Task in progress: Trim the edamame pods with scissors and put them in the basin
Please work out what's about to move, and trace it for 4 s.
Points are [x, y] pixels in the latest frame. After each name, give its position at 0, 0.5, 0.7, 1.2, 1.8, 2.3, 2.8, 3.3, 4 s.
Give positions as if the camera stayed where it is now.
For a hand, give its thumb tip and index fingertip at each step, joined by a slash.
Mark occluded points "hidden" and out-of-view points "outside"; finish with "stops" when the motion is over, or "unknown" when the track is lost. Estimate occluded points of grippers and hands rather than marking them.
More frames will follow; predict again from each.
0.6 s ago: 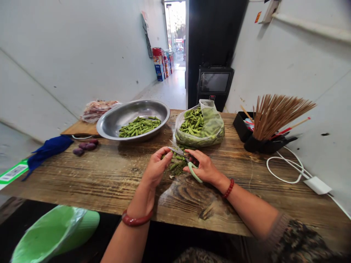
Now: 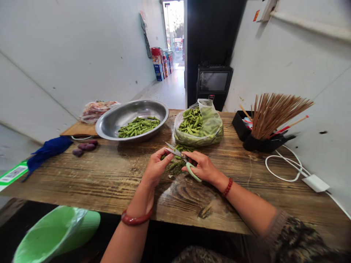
left hand: [175, 155]/[176, 154] [170, 152]/[168, 152] [170, 153]/[170, 150] [174, 154]/[173, 152] [173, 155]/[172, 152] [168, 151]/[166, 154] [174, 166]/[174, 166] [172, 154]/[168, 154] [175, 156]/[175, 154]

